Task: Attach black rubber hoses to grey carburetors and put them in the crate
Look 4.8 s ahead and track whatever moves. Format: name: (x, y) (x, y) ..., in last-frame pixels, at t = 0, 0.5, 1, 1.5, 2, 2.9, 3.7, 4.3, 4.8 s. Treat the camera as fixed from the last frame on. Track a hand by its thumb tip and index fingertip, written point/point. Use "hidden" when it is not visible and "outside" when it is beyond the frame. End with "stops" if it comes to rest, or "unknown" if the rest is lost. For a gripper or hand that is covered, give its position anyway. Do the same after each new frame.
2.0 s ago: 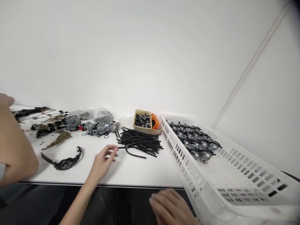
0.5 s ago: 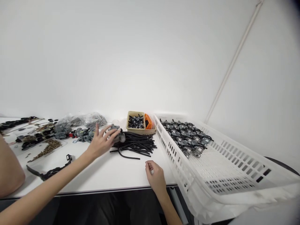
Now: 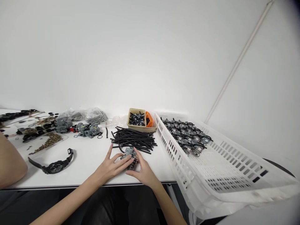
grey carburetor: (130, 159) (127, 160) (124, 156) (122, 156) (126, 156) (131, 156) stops
small black and silver fitting: hidden hidden hidden hidden (137, 139) (136, 149) (136, 148) (136, 149) (137, 147)
left hand: (122, 163)/(135, 160) (131, 169)/(127, 146) (129, 159)/(125, 147) (128, 158)/(124, 145) (130, 153)/(129, 143) (135, 158)/(132, 145) stops
right hand: (129, 172)/(136, 148) (138, 156)/(138, 140) (140, 119)/(142, 117) (145, 116)/(145, 117) (139, 140)/(140, 137) (139, 146)/(138, 144) (138, 147)/(138, 145) (137, 147)/(137, 146) (139, 146)/(138, 145)

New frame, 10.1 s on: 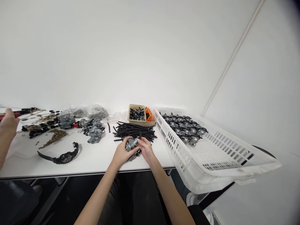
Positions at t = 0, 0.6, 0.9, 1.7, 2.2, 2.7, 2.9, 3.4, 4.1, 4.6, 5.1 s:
black wristwatch: (66, 157) (66, 157) (66, 157) (66, 157) (66, 157) (66, 157) (66, 157) (66, 157) (66, 157) (71, 145) (77, 147)
left hand: (137, 148)/(133, 138) (137, 147)/(133, 138) (136, 147)/(132, 138) (137, 147)/(133, 138) (138, 149)/(133, 138) (137, 148)/(132, 138) (137, 148)/(132, 137) (137, 147)/(131, 136) (135, 143)/(127, 135) (134, 143)/(128, 134) (138, 146)/(131, 134)
right hand: (139, 140)/(139, 138) (139, 139)/(139, 141) (138, 141)/(140, 141) (139, 140)/(139, 141) (138, 140)/(137, 139) (137, 139)/(135, 139) (136, 139)/(134, 138) (135, 137)/(134, 137) (82, 157)/(63, 147) (82, 145)/(69, 140) (90, 144)/(74, 140)

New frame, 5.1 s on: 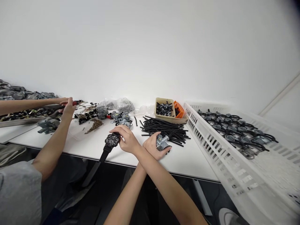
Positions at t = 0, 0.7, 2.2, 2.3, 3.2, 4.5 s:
grey carburetor: (162, 142) (163, 143) hidden (161, 142) (146, 137) (149, 139)
black wristwatch: (112, 140) (112, 144) (107, 145) stops
black rubber hose: hidden hidden hidden hidden (193, 120) (189, 150)
right hand: (122, 138)/(110, 133) (122, 139)/(107, 137) (138, 136)/(132, 131) (169, 120)/(165, 116) (182, 122)/(178, 117) (171, 143)/(167, 142)

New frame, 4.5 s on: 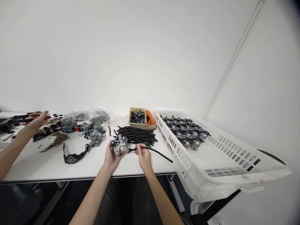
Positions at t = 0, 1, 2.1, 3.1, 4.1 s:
black rubber hose: (152, 149) (151, 148) (148, 152) (138, 147) (134, 149)
right hand: (138, 146)/(136, 146) (140, 145)/(138, 146) (128, 153)/(128, 154) (130, 153)/(138, 149) (128, 154)/(132, 143)

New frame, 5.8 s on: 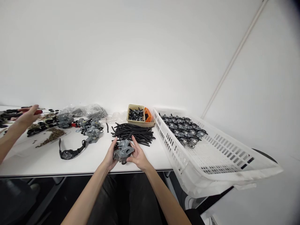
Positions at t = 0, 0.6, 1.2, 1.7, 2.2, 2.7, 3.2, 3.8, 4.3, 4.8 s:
grey carburetor: (123, 151) (124, 153) (125, 151) (116, 143) (118, 144) (119, 145) (121, 146) (121, 147) (124, 151) (123, 156)
black rubber hose: hidden (114, 137) (117, 154) (126, 150) (126, 147) (125, 147) (126, 148) (125, 148) (124, 154) (122, 161)
left hand: (118, 139)/(125, 142) (120, 140)/(125, 143) (123, 144)/(127, 144) (120, 140)/(114, 135) (122, 141)/(116, 135) (123, 141)/(119, 136) (122, 142)/(119, 136) (122, 142)/(119, 137) (120, 141)/(126, 143) (122, 145)/(130, 146)
right hand: (126, 162)/(131, 135) (125, 165)/(130, 136) (129, 158)/(134, 135) (128, 148)/(127, 147) (129, 150)/(128, 149) (127, 152)/(128, 151) (130, 151)/(127, 151) (130, 151)/(127, 152) (138, 140)/(135, 137) (130, 138)/(131, 136)

